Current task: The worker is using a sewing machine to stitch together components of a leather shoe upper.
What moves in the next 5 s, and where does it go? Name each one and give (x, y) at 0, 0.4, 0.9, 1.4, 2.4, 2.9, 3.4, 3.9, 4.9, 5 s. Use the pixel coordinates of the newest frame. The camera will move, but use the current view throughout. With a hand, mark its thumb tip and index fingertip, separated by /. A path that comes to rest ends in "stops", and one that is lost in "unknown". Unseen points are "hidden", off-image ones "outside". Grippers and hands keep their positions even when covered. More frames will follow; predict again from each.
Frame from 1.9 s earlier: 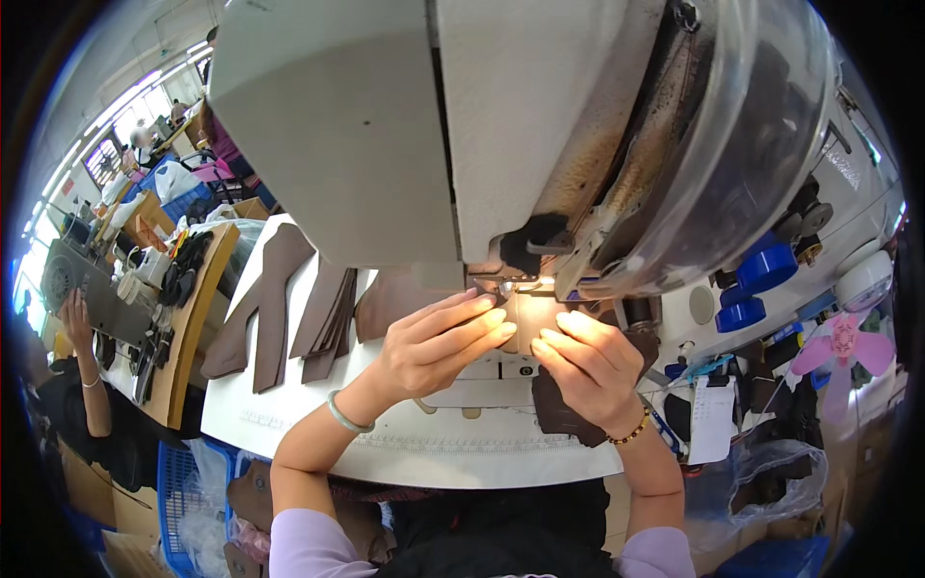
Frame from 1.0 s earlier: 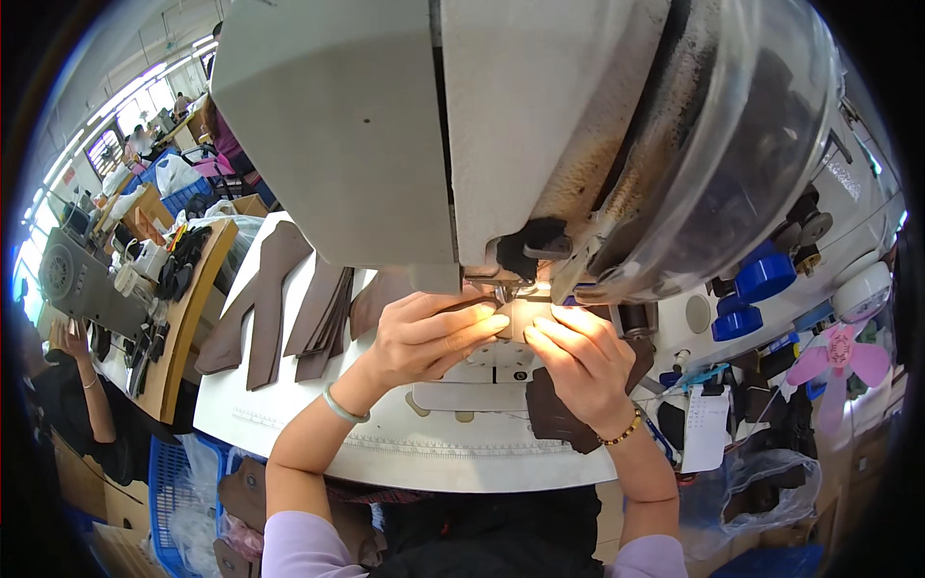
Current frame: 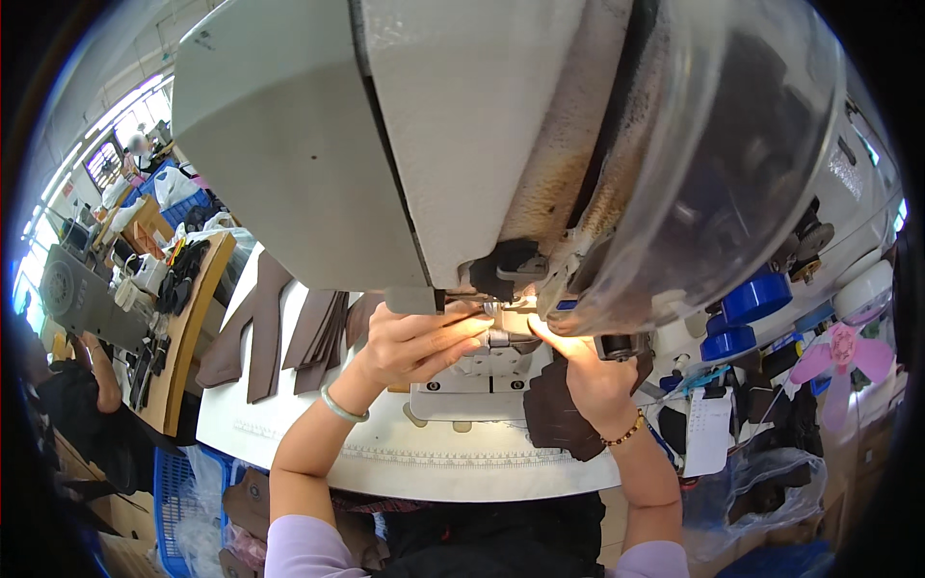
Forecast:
stitched brown leather shoe upper: (512, 322) (489, 313) (489, 314) (472, 305) (344, 263) (311, 384) (314, 398) (322, 394) (349, 395) (354, 418)
left hand: (471, 343)/(479, 328) (466, 333)/(469, 317) (468, 330)/(471, 312) (470, 326)/(466, 313) (359, 253)/(383, 234) (312, 441)/(300, 405) (318, 443)/(302, 418) (324, 443)/(304, 416) (348, 424)/(307, 354) (357, 390)/(315, 299)
right hand: (562, 345)/(544, 327) (564, 340)/(553, 328) (562, 347)/(554, 328) (560, 335)/(551, 310) (581, 310)/(588, 288) (398, 418)/(378, 382) (396, 427)/(386, 387) (399, 426)/(393, 386) (401, 427)/(412, 397) (401, 430)/(412, 399)

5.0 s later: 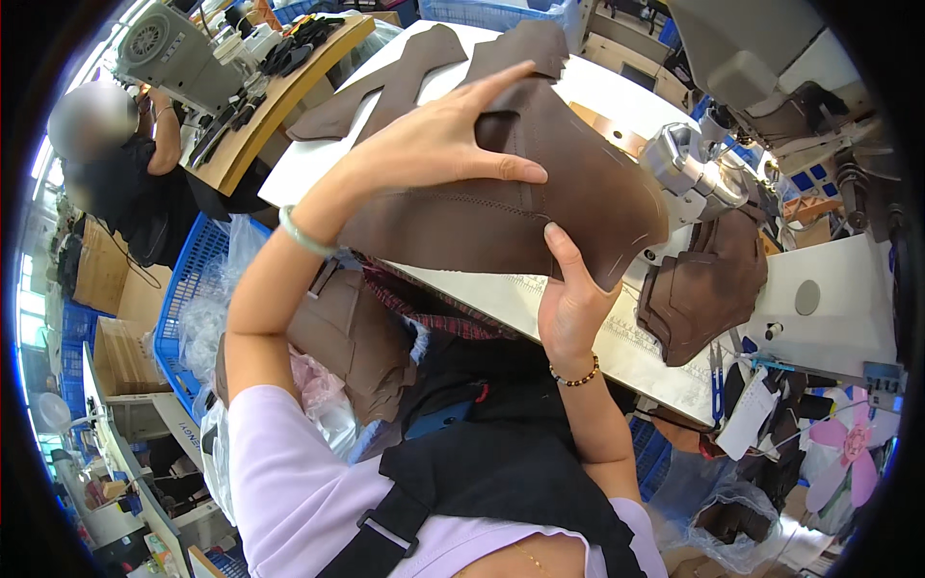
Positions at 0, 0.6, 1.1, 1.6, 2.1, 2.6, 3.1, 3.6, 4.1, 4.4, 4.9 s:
stitched brown leather shoe upper: (506, 195) (513, 196) (510, 196) (507, 215) (508, 212) (508, 210) (490, 184) (438, 157) (402, 195) (346, 211) (337, 324)
left hand: (526, 166)/(518, 62) (543, 188)/(551, 68) (535, 185)/(546, 82) (536, 198)/(561, 124) (539, 189)/(569, 130) (536, 190)/(570, 134) (466, 285)/(497, 319) (379, 217)/(369, 181) (323, 222)/(325, 198) (261, 218)/(262, 205) (288, 311)/(268, 315)

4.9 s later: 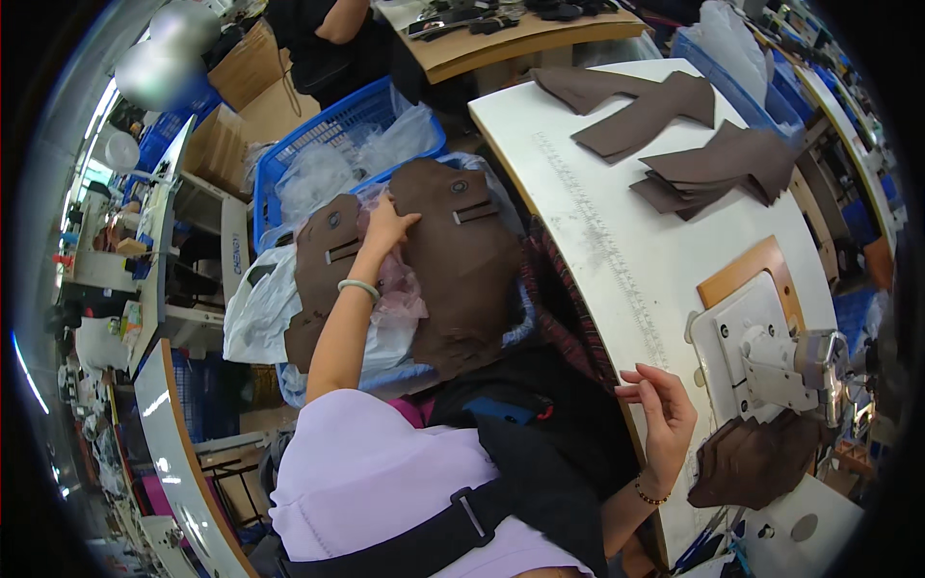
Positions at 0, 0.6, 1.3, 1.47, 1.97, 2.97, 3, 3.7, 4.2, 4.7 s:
stitched brown leather shoe upper: (455, 260) (515, 317) stops
long curved brown leather strip: (715, 162) (715, 162) (715, 162) (730, 161) (718, 314) (714, 283) (721, 284) (767, 421) (778, 432) (764, 438)
brown leather panel with round dial: hidden hidden hidden hidden hidden (762, 500) (762, 494) (756, 457) (758, 468) (757, 470)
left hand: (418, 217)/(396, 207) (384, 167)/(369, 161) (724, 166)/(713, 135) (727, 174)/(730, 141) (696, 329)/(722, 280) (756, 225)/(765, 216) (761, 212)/(772, 206) (815, 324)/(822, 301) (783, 350)/(817, 368) (754, 368)/(807, 390)
right hand: (643, 384)/(638, 365) (756, 513)/(769, 498) (796, 470)/(813, 471) (798, 467)/(813, 473) (818, 387)/(838, 404) (806, 494)/(822, 472) (804, 485)/(819, 464) (791, 437)/(806, 431) (808, 433)/(816, 410) (802, 439)/(809, 419)

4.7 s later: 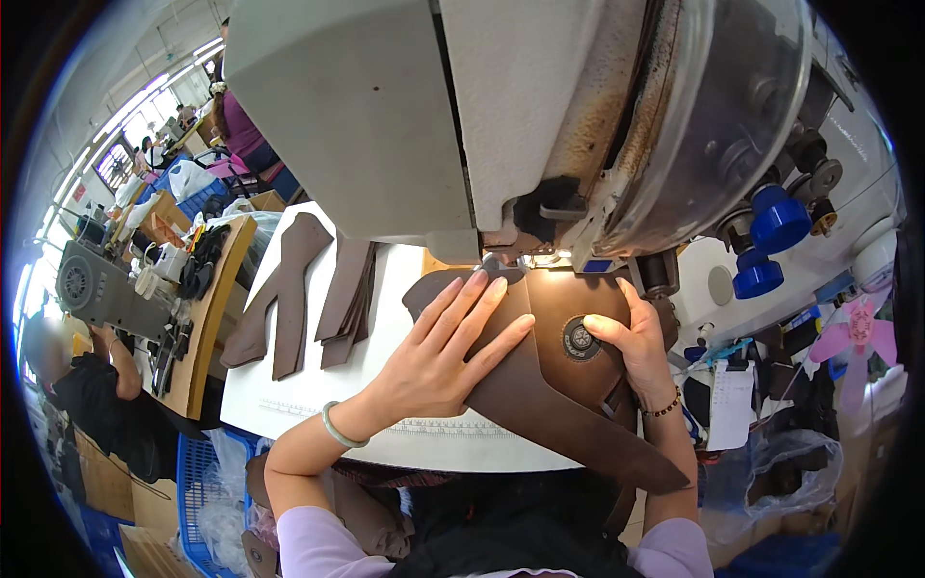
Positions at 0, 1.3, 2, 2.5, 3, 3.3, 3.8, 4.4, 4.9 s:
left hand: (479, 364)/(525, 313) (477, 380)/(531, 318) (465, 378)/(529, 317) (462, 379)/(530, 321) (483, 384)/(529, 315) (478, 374)/(524, 308) (487, 371)/(528, 342) (475, 370)/(512, 344) (513, 365)/(524, 353)
right hand: (588, 316)/(584, 287) (588, 319)/(588, 285) (592, 326)/(584, 290) (589, 328)/(584, 294) (590, 315)/(591, 284) (586, 311)/(602, 278) (585, 361)/(554, 306) (589, 348)/(556, 305) (590, 346)/(559, 305)

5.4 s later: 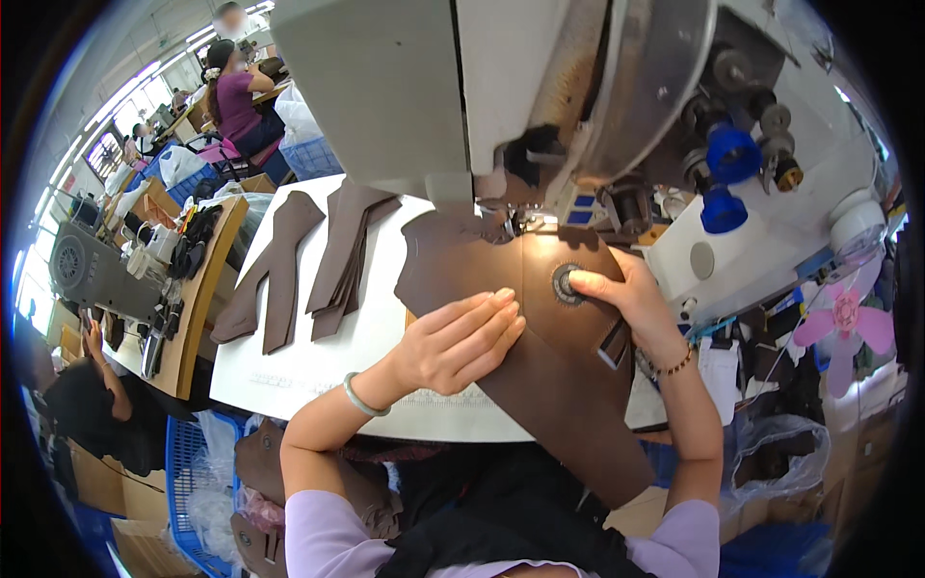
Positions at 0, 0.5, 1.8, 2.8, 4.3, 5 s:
long curved brown leather strip: (523, 368) (522, 369) (528, 339) (538, 328) (555, 328) (519, 342)
brown leather panel with round dial: (585, 325) (586, 325) (587, 289) (580, 288) (583, 279) (571, 289)
left hand: (503, 330)/(513, 318) (505, 330)/(510, 323) (499, 297)/(514, 276) (511, 302)/(533, 277) (502, 302)/(520, 269) (491, 308)/(510, 267)
right hand: (576, 278)/(565, 256) (572, 278)/(567, 252) (582, 238)/(593, 200) (608, 225)/(597, 221) (580, 230)/(604, 187) (578, 239)/(598, 198)

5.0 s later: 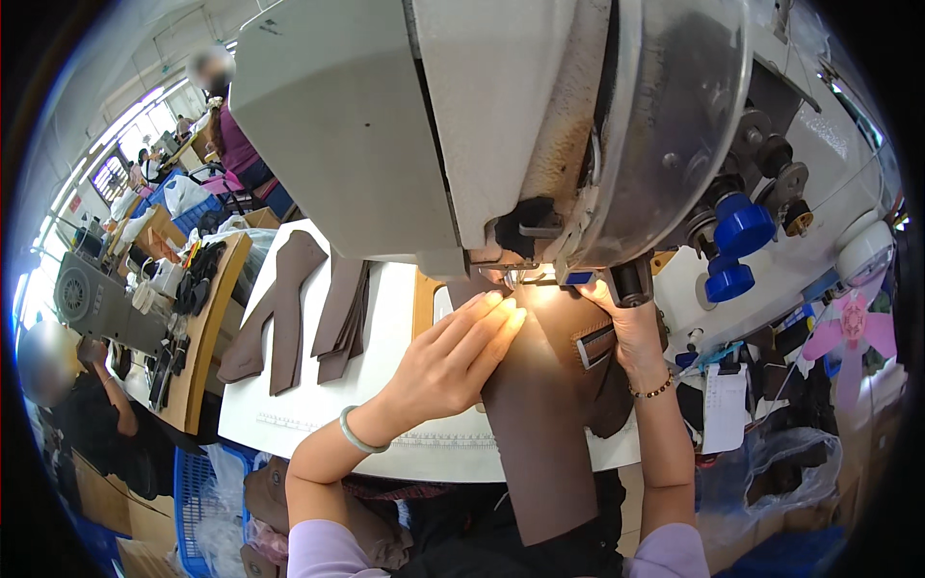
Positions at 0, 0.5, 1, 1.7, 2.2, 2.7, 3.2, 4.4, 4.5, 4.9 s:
long curved brown leather strip: (523, 390) (499, 379) (491, 391) (494, 383) (498, 388) (499, 392) (486, 373) (486, 344) stops
left hand: (494, 356)/(512, 316) (488, 354)/(508, 312) (491, 375)/(513, 356) (505, 361)/(517, 359) (511, 362)/(521, 356) (509, 370)/(523, 360) (496, 357)/(514, 339) (485, 354)/(508, 321) (483, 357)/(512, 322) (477, 359)/(511, 326)
right hand: (580, 281)/(600, 233) (586, 323)/(587, 283) (579, 395)/(558, 350) (582, 400)/(561, 354) (582, 386)/(562, 346) (581, 367)/(578, 339) (577, 355)/(574, 326) (585, 358)/(574, 322) (577, 360)/(573, 323) (578, 359)/(573, 324)

